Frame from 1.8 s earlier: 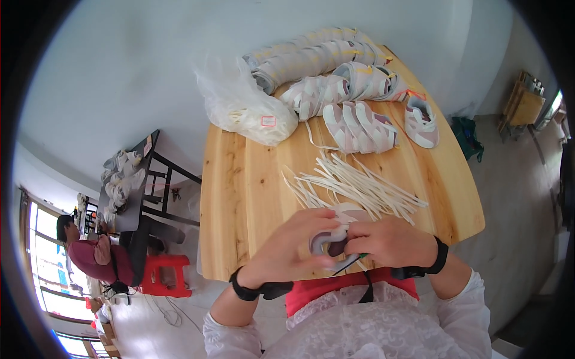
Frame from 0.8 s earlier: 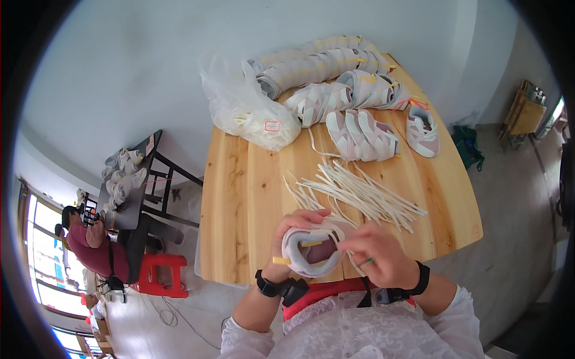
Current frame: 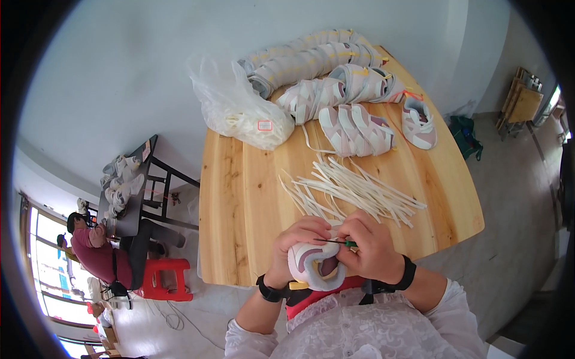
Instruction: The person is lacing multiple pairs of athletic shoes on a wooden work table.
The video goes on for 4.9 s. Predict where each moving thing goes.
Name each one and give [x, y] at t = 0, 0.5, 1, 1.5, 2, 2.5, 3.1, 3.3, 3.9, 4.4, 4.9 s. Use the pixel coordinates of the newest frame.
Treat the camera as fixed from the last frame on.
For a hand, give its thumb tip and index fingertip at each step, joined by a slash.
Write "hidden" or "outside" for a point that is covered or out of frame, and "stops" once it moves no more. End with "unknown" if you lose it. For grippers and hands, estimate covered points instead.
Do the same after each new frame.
white and pink shoe upper: [317, 263] [319, 257] [339, 249] [332, 250] [342, 251] [348, 250] [338, 253] [342, 257] [360, 250] [361, 246] [364, 244]
green-handled awl: [345, 242] [353, 239] [355, 225] [348, 236] [349, 224] [354, 212] [344, 236] [348, 231] [356, 214] [356, 210] [356, 209]
left hand: [329, 265]/[323, 243] [332, 257]/[324, 229] [294, 234]/[299, 202] [316, 234]/[317, 226] [330, 244]/[329, 229] [328, 244]/[327, 235] [324, 238]/[326, 228] [325, 241]/[327, 231] [341, 239]/[338, 234] [339, 233]/[342, 224] [338, 224]/[335, 219]
right hand: [339, 245]/[343, 236] [342, 241]/[337, 227] [347, 231]/[347, 221] [344, 240]/[339, 225] [344, 230]/[341, 218] [345, 223]/[341, 216] [344, 241]/[337, 227] [343, 240]/[339, 227] [348, 236]/[348, 227] [345, 228]/[348, 220] [351, 228]/[355, 216]

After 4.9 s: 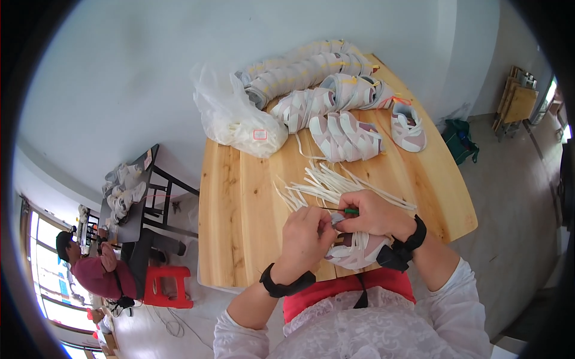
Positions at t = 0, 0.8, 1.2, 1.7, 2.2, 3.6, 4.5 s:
white and pink shoe upper: [354, 245] [348, 243] [341, 240] [341, 243] [325, 207] [242, 210] [256, 227]
green-handled awl: [345, 211] [342, 213] [337, 213] [347, 210] [365, 213] [377, 233] [384, 224]
left hand: [328, 226]/[325, 221] [331, 228]/[328, 225] [327, 229]/[326, 226] [326, 220]/[322, 211] [300, 220]/[296, 215] [232, 220]/[229, 206] [254, 221]/[244, 200]
right hand: [341, 229]/[345, 219] [341, 223]/[343, 212] [340, 224]/[335, 212] [342, 228]/[340, 217] [347, 226]/[356, 220] [358, 238]/[364, 238] [371, 225]/[377, 231]

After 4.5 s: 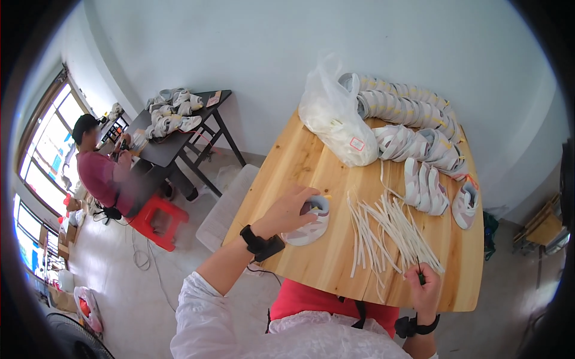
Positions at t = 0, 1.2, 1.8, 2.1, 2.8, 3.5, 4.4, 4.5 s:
white and pink shoe upper: [306, 221] [313, 181] stops
white and pink shoe upper: [438, 192] [438, 192] [434, 195] [431, 196] [402, 217] [373, 281] [362, 266] [362, 270]
green-handled awl: [420, 273] [445, 225] [446, 200] [448, 201] [437, 227] [402, 267] hidden hidden
left hand: [315, 216]/[316, 192] [193, 310]/[254, 321] outside [336, 331]/[349, 324] [361, 234]/[362, 214] [362, 303]/[373, 271] [329, 262]/[358, 246] [330, 266]/[359, 248]
right hand: [411, 269]/[411, 276] [442, 222]/[443, 218] [439, 202]/[441, 201] [442, 203]/[447, 197] [431, 225]/[433, 207] [394, 264]/[391, 255] [373, 283]/[379, 277] [372, 287]/[377, 281]

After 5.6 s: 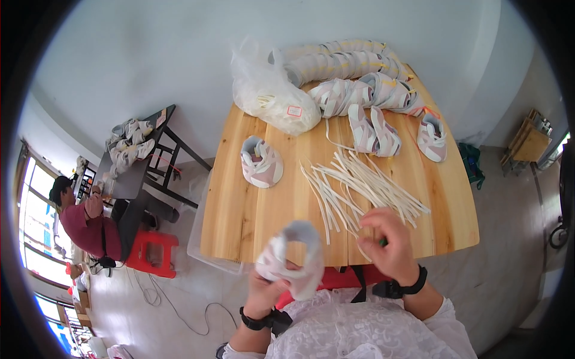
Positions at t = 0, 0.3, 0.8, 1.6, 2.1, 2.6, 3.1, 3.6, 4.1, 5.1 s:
white and pink shoe upper: [291, 260] [262, 247] [274, 243] [269, 237] [274, 228] [295, 227] [309, 240] [318, 237] stops
green-handled awl: [378, 240] [377, 241] [367, 240] [322, 200] [345, 216] [374, 236] [346, 244] [348, 243] [346, 236] [340, 243]
white shoelace: hidden hidden hidden hidden [326, 177] [357, 253] [328, 245] [330, 247] [326, 244] [323, 245]
left hand: [287, 283]/[288, 263] [251, 259]/[253, 244] [269, 258]/[264, 243] [273, 247]/[265, 233] [274, 240]/[268, 225] [301, 245]/[296, 230] [311, 249]/[310, 237] [322, 249]/[323, 239] [316, 247]/[314, 230] [320, 250]/[320, 239]
right hand: [354, 248]/[361, 236] [368, 244]/[376, 238] [371, 240]/[374, 238] [321, 206]/[327, 197] [327, 179]/[331, 175] [362, 241]/[356, 240] [336, 246]/[336, 240] [332, 248]/[336, 240] [330, 243]/[334, 242] [327, 248]/[333, 244]

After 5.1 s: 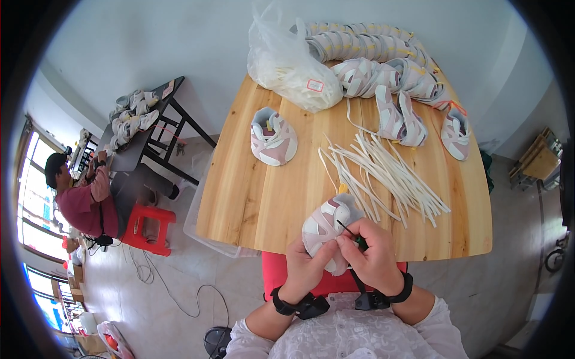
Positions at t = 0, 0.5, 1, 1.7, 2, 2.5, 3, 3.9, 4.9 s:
white and pink shoe upper: [330, 230] [319, 228] [317, 228] [318, 229] [318, 221] [313, 213] [316, 211] [317, 206] [328, 199]
green-handled awl: [356, 237] [338, 244] [336, 241] [332, 239] [334, 238] [327, 226] [331, 220] [333, 221] [342, 217]
white shoelace: [335, 237] [329, 236] [327, 234] [327, 234] [338, 257] [331, 271] [329, 239] [333, 243] [339, 225]
left hand: [332, 243]/[332, 230] [317, 236]/[317, 226] [317, 238]/[319, 226] [320, 239]/[323, 229] [318, 235]/[323, 222] [316, 226]/[322, 214] [319, 223]/[326, 205] [319, 219]/[328, 203] [329, 214]/[335, 201]
right hand: [341, 241]/[348, 236] [343, 250]/[344, 245] [341, 246]/[343, 245] [343, 247]/[343, 247] [336, 249]/[341, 247] [332, 235]/[336, 237] [333, 229]/[333, 230] [337, 224]/[340, 232] [349, 223]/[349, 224]

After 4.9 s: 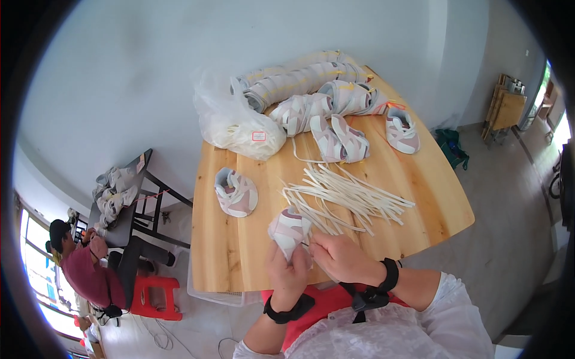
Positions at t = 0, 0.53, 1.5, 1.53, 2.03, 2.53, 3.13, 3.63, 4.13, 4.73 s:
white and pink shoe upper: [290, 233] [299, 260] [310, 254] [311, 254] [294, 258] [286, 262] [281, 263] [260, 268] [308, 246] [314, 245]
shoe upper with orange tie: [402, 131] [402, 131] [402, 131] [402, 131] [400, 126] [402, 130] [260, 113] [262, 132] stops
green-handled awl: [306, 245] [319, 260] [332, 256] [332, 255] hidden hidden [271, 113] [272, 132] [334, 248] [336, 247]
white shoelace: [307, 252] [313, 278] [326, 273] [327, 272] [314, 285] [305, 285] [294, 279] [271, 281] [321, 260] [324, 259]
left hand: [296, 246]/[297, 233] [297, 269]/[293, 252] [314, 268]/[313, 253] [314, 268]/[314, 252] [288, 272]/[284, 256] [281, 275]/[279, 259] [278, 275]/[277, 259] [257, 278]/[256, 264] [307, 256]/[309, 239] [311, 254]/[312, 239]
right hand: [313, 249]/[316, 249] [314, 262]/[312, 249] [326, 258]/[327, 248] [326, 257]/[327, 247] [391, 152]/[395, 131] [408, 139]/[410, 127] [268, 122]/[276, 111] [272, 138]/[274, 119] [322, 256]/[316, 242] [326, 250]/[328, 243]

